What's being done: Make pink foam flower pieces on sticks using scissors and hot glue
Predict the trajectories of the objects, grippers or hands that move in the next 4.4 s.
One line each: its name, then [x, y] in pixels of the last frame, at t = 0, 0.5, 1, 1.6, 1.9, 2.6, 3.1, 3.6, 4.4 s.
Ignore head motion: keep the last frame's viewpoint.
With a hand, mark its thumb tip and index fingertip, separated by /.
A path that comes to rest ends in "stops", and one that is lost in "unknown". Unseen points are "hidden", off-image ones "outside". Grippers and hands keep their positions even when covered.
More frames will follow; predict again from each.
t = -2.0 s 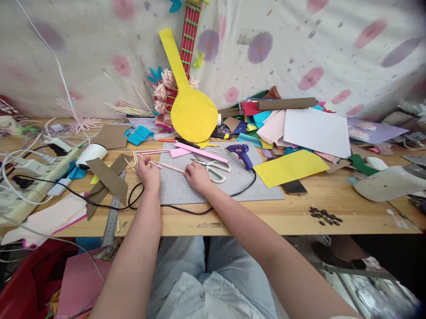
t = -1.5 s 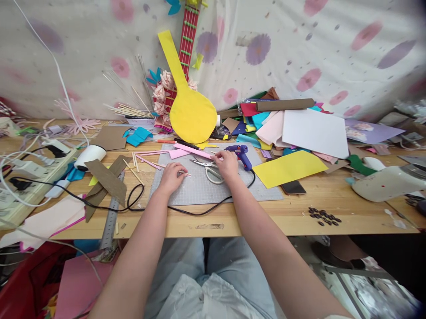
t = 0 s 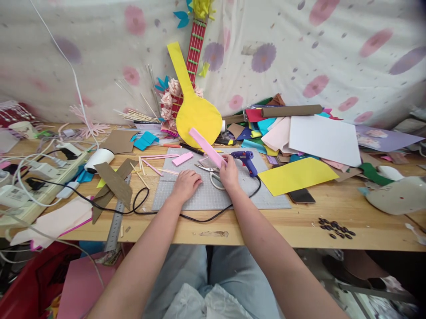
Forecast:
wooden stick: [178, 174] [179, 174] [180, 174] [174, 172] [174, 173] [177, 175] [171, 178] [172, 178] [180, 179]
folded pink foam sheet: [207, 148] [209, 139] [202, 144] [194, 148] [192, 154] [189, 171] [189, 169] [190, 169] [192, 165]
white-handled scissors: [213, 173] [213, 173] [213, 173] [221, 168] [222, 165] [216, 161] stops
left hand: [202, 181]/[200, 181] [201, 181]/[197, 182] [204, 181]/[196, 178] [187, 173]/[187, 172] [188, 168]/[186, 174] [194, 178]/[193, 174] [193, 178]/[190, 162] [194, 178]/[195, 171] [196, 182]/[202, 176]

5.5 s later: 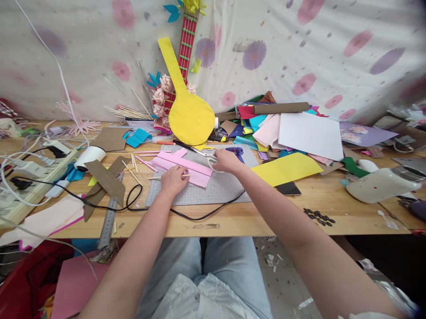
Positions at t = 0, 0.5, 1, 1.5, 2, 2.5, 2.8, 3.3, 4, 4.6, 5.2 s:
wooden stick: [167, 178] [169, 176] [168, 176] [172, 178] [172, 175] [172, 175] [172, 177] [172, 177] [171, 172] [174, 185] [178, 183]
folded pink foam sheet: [184, 168] [184, 169] [183, 169] [184, 167] [183, 164] [183, 165] [184, 165] [183, 168] [184, 168] [186, 164] [189, 158]
white-handled scissors: [208, 159] [234, 179] [235, 180] [236, 179] [236, 181] [227, 177] [227, 175] [227, 176] [232, 174] [203, 158] [204, 160]
left hand: [187, 176]/[187, 173] [187, 177]/[192, 169] [189, 177]/[192, 169] [189, 178]/[193, 171] [187, 175]/[193, 171] [188, 177]/[193, 174] [188, 179]/[193, 176] [187, 179]/[193, 177] [187, 171]/[188, 172] [192, 158]/[191, 170] [197, 159]/[193, 168]
right hand: [214, 165]/[215, 160] [233, 186]/[239, 187] [234, 183]/[243, 185] [235, 181]/[243, 186] [232, 175]/[237, 189] [223, 171]/[230, 186] [224, 172]/[231, 184] [225, 175]/[230, 183] [232, 174]/[236, 184] [205, 164]/[208, 160] [199, 171]/[206, 164]

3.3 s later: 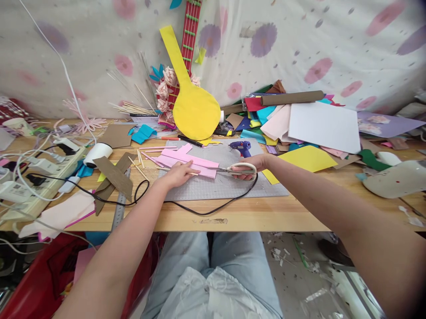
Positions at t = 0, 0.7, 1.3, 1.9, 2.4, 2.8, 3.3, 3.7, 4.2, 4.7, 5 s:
wooden stick: [178, 172] [177, 167] [180, 181] [184, 178] [188, 170] [184, 171] [184, 171] [179, 163] [186, 169] stops
folded pink foam sheet: [188, 163] [189, 163] [191, 159] [194, 153] [194, 148] [194, 150] [185, 146] [165, 141] [178, 145] stops
white-handled scissors: [234, 170] [240, 168] [209, 152] [209, 154] [206, 153] [209, 144] [209, 145] [232, 162] [219, 162] stops
left hand: [193, 174]/[199, 172] [192, 166]/[194, 167] [198, 153]/[196, 165] [203, 153]/[199, 163] [198, 150]/[194, 152] [194, 157]/[189, 156] [196, 153]/[189, 153] [179, 141]/[175, 146] [190, 146]/[184, 150] [185, 147]/[182, 151] [183, 147]/[181, 152]
right hand: [232, 169]/[237, 178] [239, 169]/[244, 178] [211, 159]/[214, 155] [205, 166]/[212, 159] [200, 163]/[207, 158] [202, 155]/[210, 149] [204, 153]/[211, 150] [230, 166]/[229, 171] [216, 167]/[218, 170] [217, 164]/[219, 169] [217, 167]/[221, 169]

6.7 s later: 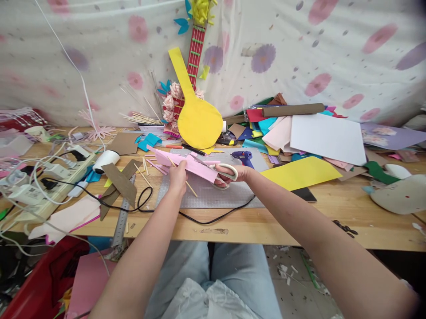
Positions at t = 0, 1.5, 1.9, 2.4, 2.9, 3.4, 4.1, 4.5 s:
wooden stick: [184, 178] [178, 179] [170, 179] [172, 180] [172, 180] [175, 180] [164, 175] [166, 176]
folded pink foam sheet: [184, 164] [184, 168] [187, 169] [191, 169] [190, 170] [194, 172] [192, 174] [193, 178]
white-handled scissors: [218, 170] [211, 164] [214, 170] [209, 168] [207, 169] [202, 166] [202, 169] [198, 169]
left hand: [187, 162]/[183, 162] [183, 161]/[181, 162] [177, 162]/[172, 162] [182, 162]/[175, 163] [180, 165]/[174, 164] [184, 167]/[178, 164] [172, 162]/[168, 163] [175, 166]/[170, 159]
right hand: [215, 166]/[218, 182] [207, 165]/[209, 176] [209, 171]/[210, 180] [206, 173]/[199, 173] [204, 174]/[196, 170] [199, 170]/[190, 167] [201, 171]/[202, 176] [196, 169]/[200, 180]

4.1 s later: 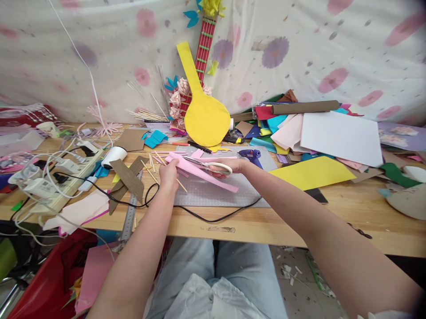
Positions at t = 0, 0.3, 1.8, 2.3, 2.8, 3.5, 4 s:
wooden stick: [171, 172] [173, 173] hidden [157, 173] [156, 176] [163, 174] [179, 169]
folded pink foam sheet: [200, 171] [201, 175] hidden [208, 156] [200, 158] [256, 135] [256, 142]
pink foam strip: hidden hidden hidden [189, 173] [176, 158] [187, 164] [196, 153]
white-handled scissors: [210, 167] [204, 167] [196, 164] [216, 163] [224, 176] stops
right hand: [209, 169]/[210, 174] [205, 166]/[208, 177] [199, 169]/[205, 171] [213, 170]/[218, 170] [214, 158]/[208, 152] [248, 134]/[256, 118] [205, 163]/[205, 163]

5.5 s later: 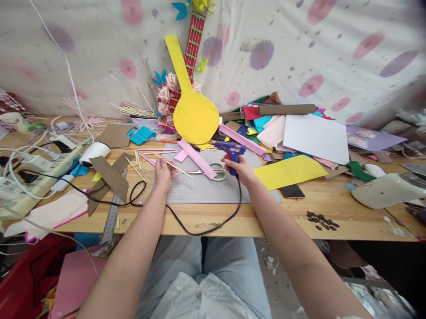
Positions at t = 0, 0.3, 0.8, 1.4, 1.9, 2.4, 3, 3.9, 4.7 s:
wooden stick: [173, 166] [172, 165] [175, 158] [177, 161] [179, 160] [182, 162] [186, 164] [187, 165] [188, 166]
blue hot glue gun: [232, 153] [194, 158] [198, 158] [210, 167] [208, 169] [208, 168] [210, 166] [209, 167] [215, 160]
left hand: [166, 155]/[168, 161] [164, 155]/[166, 160] [182, 160]/[180, 163] [180, 162]/[178, 164] [182, 163]/[181, 165] [184, 164]/[182, 166] [187, 167]/[187, 169] stops
right hand: [224, 161]/[225, 158] [188, 173]/[194, 166] [190, 167]/[196, 164] [209, 174]/[212, 177] [207, 177]/[211, 177] [208, 176]/[212, 178] [208, 174]/[210, 175] [207, 175]/[208, 175] [210, 167]/[213, 169]

